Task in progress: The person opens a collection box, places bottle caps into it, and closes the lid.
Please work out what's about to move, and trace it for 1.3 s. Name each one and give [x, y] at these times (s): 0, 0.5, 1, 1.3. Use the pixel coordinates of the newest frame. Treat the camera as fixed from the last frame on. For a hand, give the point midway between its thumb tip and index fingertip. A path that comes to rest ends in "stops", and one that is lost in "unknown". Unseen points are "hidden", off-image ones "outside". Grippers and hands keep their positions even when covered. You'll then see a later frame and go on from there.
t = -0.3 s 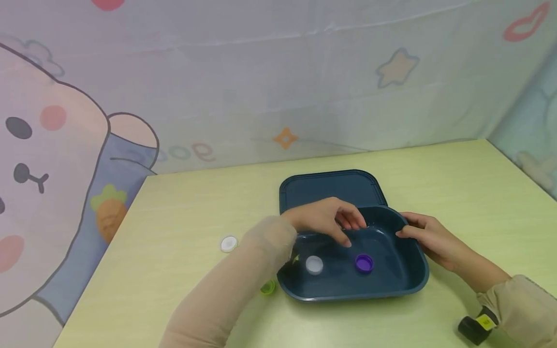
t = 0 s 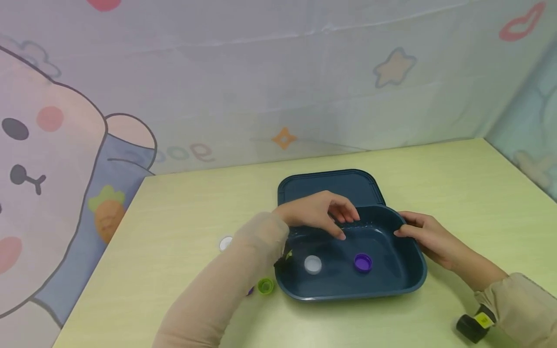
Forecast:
left hand: [345, 225] [335, 217] [319, 215] [307, 211]

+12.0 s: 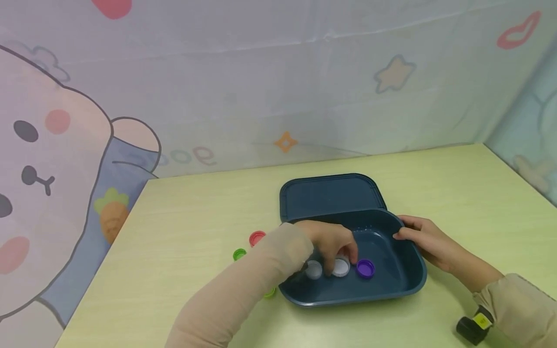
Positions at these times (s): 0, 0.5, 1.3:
left hand: [336, 263] [341, 257] [327, 240]

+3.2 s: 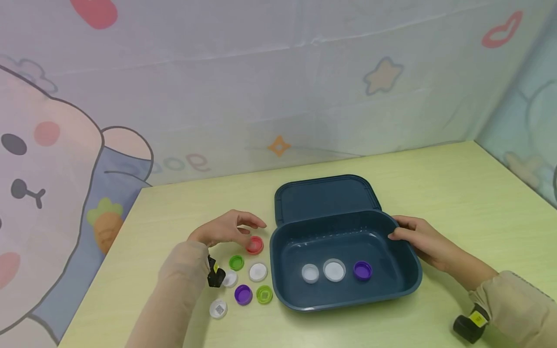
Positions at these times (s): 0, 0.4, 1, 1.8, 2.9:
red bottle cap: [254, 245] [254, 245] [254, 244] [251, 235] [260, 221]
left hand: [260, 232] [261, 241] [260, 244] [255, 233] [264, 220]

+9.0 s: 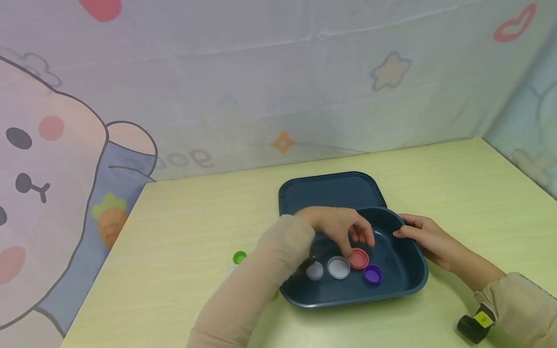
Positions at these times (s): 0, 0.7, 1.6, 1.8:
left hand: [355, 247] [336, 239] [305, 230] [299, 227]

